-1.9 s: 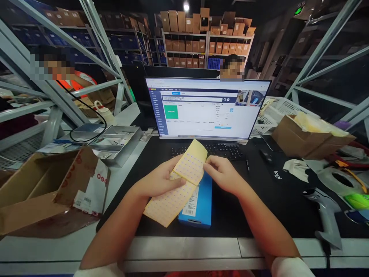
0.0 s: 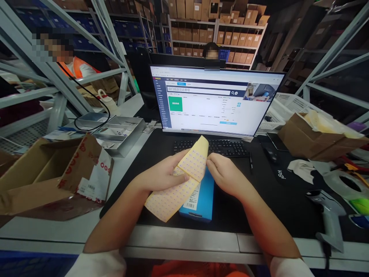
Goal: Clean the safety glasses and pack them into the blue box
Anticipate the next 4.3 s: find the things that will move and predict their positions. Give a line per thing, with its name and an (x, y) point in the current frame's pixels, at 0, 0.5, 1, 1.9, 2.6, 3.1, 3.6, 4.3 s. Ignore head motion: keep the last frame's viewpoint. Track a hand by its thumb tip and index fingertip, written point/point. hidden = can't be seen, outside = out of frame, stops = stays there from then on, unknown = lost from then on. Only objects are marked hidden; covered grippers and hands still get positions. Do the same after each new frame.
yellow sticker sheet: (179, 179) (182, 177) (181, 179) (201, 164) (185, 180) (164, 154) (153, 152) (151, 155)
left hand: (193, 178)/(199, 152) (193, 178)/(199, 151) (194, 177)/(200, 150) (192, 180)/(205, 153) (192, 182)/(199, 149) (172, 152)/(172, 130) (158, 145)/(159, 134) (153, 148)/(150, 143)
right hand: (206, 160)/(211, 170) (206, 159)/(212, 170) (207, 157)/(210, 167) (211, 161)/(206, 163) (215, 163)/(213, 169) (217, 169)/(217, 173) (210, 192)/(213, 196) (220, 210)/(204, 191)

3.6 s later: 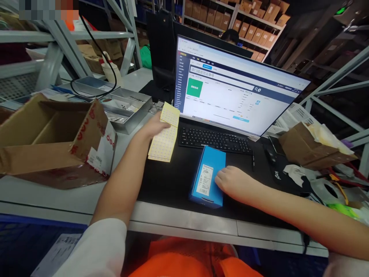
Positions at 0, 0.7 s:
yellow sticker sheet: (164, 134) (157, 137)
left hand: (172, 127)/(172, 116) (161, 129)/(157, 124)
right hand: (219, 181)/(222, 185) (227, 198)/(216, 179)

